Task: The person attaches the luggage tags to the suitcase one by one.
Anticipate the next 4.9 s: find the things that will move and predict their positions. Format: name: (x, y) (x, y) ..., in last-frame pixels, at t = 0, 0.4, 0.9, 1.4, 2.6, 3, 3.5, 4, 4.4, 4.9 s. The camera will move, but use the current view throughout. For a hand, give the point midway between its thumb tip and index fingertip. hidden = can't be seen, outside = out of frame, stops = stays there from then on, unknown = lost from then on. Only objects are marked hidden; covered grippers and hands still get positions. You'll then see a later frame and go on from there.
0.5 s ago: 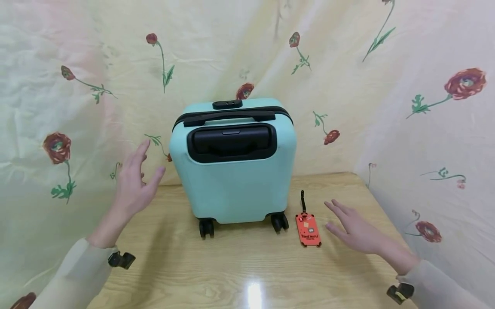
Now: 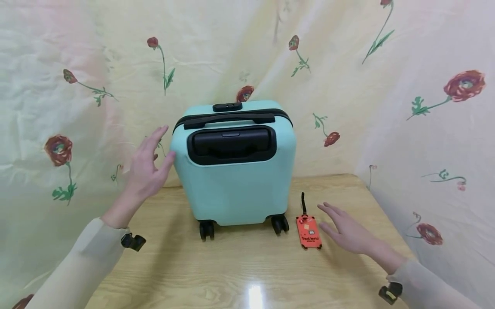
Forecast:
orange luggage tag with black strap: (309, 233) (309, 233) (309, 233) (304, 230) (328, 205) (343, 181) (351, 143) (296, 129) (285, 125) (261, 125)
left hand: (179, 139) (191, 128) (202, 123) stops
right hand: (326, 214) (319, 216) (314, 216) (309, 221) (329, 203) (342, 179) (351, 139) (302, 125) (281, 118) (255, 116)

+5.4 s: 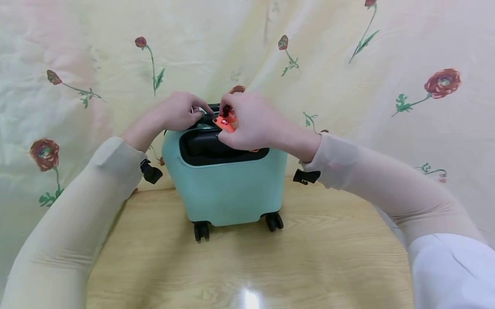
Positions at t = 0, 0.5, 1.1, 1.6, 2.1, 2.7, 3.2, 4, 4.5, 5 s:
orange luggage tag with black strap: (230, 128) (230, 137) (233, 137) (229, 128) (226, 135) (224, 141) (221, 154) (218, 140) stops
left hand: (214, 111) (211, 112) (208, 117) (220, 121) (221, 115) (215, 115) (219, 103) (215, 99) (219, 106) (218, 106)
right hand: (231, 124) (231, 135) (233, 135) (234, 126) (231, 133) (230, 136) (228, 132) (223, 99) (222, 103) (222, 107)

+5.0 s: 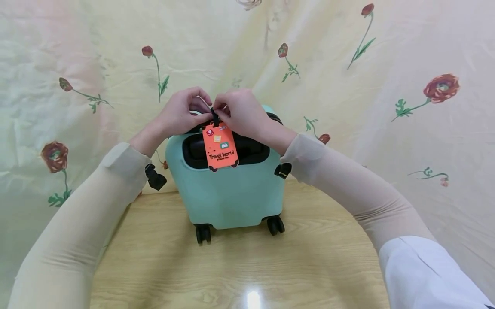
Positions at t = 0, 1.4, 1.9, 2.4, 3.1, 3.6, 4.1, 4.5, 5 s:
left hand: (219, 111) (225, 116) (226, 117) (226, 115) (227, 117) (227, 116) (229, 116) (227, 116) (225, 114)

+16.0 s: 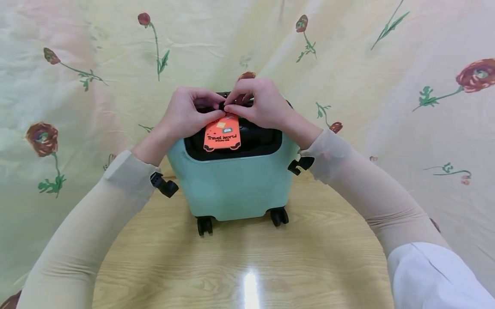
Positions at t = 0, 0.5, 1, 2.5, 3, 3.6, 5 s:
left hand: (233, 107) (233, 107) (235, 106) (237, 102) (237, 101) (243, 94) (240, 98)
right hand: (233, 107) (232, 106) (233, 94) (240, 88) (242, 85) (241, 83) (245, 83)

